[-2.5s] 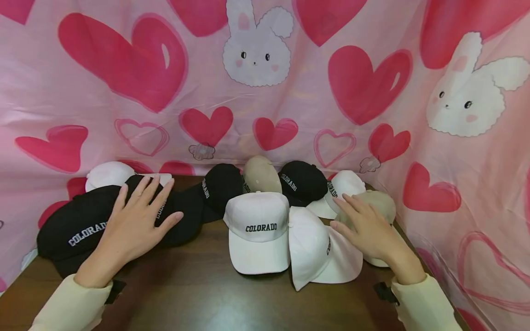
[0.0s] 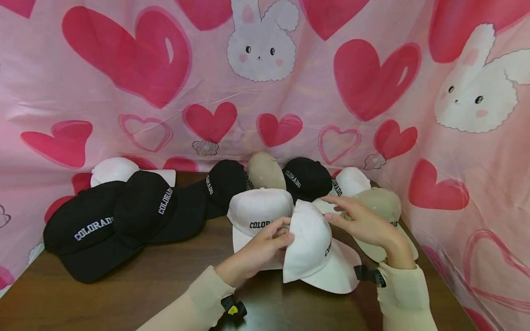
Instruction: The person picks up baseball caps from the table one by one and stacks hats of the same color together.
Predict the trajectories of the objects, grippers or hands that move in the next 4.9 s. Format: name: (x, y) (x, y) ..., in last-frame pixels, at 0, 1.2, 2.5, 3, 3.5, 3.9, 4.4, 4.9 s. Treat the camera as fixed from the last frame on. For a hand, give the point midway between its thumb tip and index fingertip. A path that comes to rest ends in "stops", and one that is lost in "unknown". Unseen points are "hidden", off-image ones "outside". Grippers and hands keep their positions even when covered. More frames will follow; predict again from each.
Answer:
white Colorado baseball cap: (316, 248) (257, 261) (248, 279) (246, 278) (251, 276) (247, 277) (247, 281) (247, 281)
left hand: (296, 233) (247, 220) (231, 241) (228, 241) (231, 238) (231, 231) (233, 210) (235, 202)
right hand: (326, 211) (297, 234) (274, 253) (273, 249) (275, 245) (283, 233) (295, 201) (287, 200)

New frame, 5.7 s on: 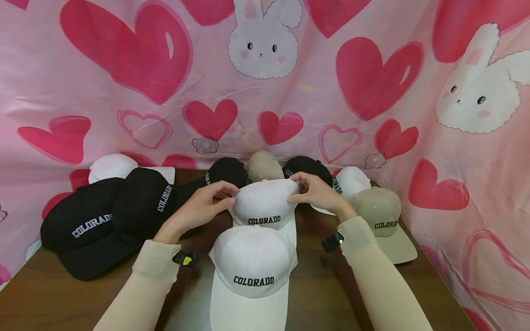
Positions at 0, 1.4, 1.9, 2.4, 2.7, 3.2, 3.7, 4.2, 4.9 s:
white Colorado baseball cap: (264, 208) (280, 190) (263, 216) (257, 231) (255, 243) (254, 266) (250, 275) (251, 273) (251, 264)
left hand: (235, 198) (224, 170) (229, 172) (228, 184) (228, 196) (229, 221) (226, 235) (228, 234) (227, 226)
right hand: (289, 192) (322, 171) (306, 189) (301, 192) (297, 204) (292, 229) (285, 242) (282, 239) (282, 230)

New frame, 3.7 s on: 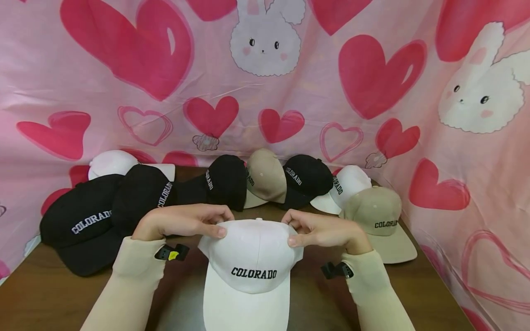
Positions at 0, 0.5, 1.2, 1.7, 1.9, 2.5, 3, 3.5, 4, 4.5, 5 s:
white Colorado baseball cap: (251, 273) (252, 271) (251, 263) stops
left hand: (227, 233) (228, 232) (228, 224) (228, 220) (228, 221) (231, 207) (243, 194) (255, 197) stops
right hand: (286, 240) (283, 238) (282, 228) (282, 225) (284, 224) (301, 210) (333, 186) (355, 166) (367, 170) (361, 180) (358, 156)

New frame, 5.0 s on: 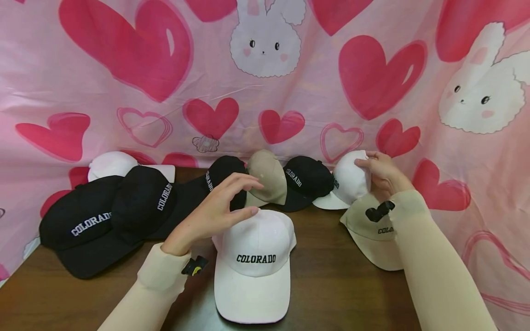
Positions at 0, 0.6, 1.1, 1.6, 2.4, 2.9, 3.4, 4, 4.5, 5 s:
white Colorado baseball cap: (347, 180) (349, 150) (347, 139) (322, 162) hidden (286, 214) (268, 241) (265, 256) (259, 249) (263, 248)
left hand: (258, 202) (246, 190) (239, 183) (233, 177) (231, 175) (232, 175) (248, 193) (245, 215) (236, 205) (237, 203)
right hand: (358, 157) (364, 122) (372, 111) (360, 132) (354, 154) (310, 177) (279, 203) (273, 213) (297, 222) (298, 216)

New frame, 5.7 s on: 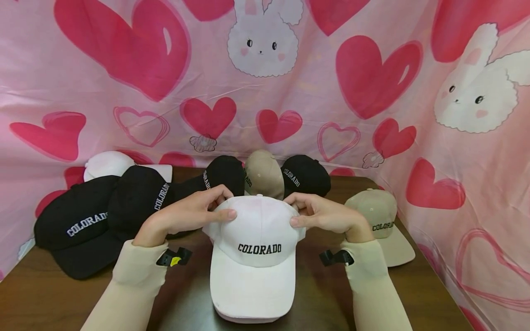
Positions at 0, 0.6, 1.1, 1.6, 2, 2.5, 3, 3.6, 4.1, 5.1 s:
left hand: (231, 212) (230, 219) (231, 219) (233, 219) (233, 219) (234, 220) (234, 218) (227, 208) (180, 153) unknown

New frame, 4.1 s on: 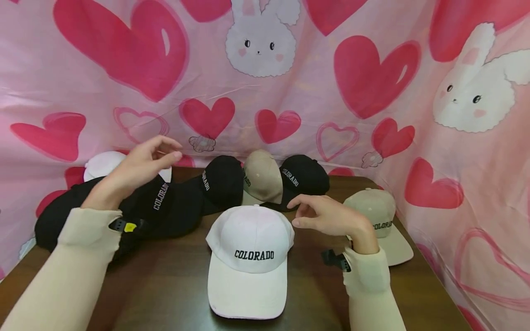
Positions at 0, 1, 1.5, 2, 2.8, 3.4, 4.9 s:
white Colorado baseball cap: (105, 165) (105, 165) (127, 163) (135, 149) (154, 109) (200, 122) (251, 226)
right hand: (292, 219) (293, 216) (293, 216) (293, 216) (293, 215) (293, 205) (280, 187)

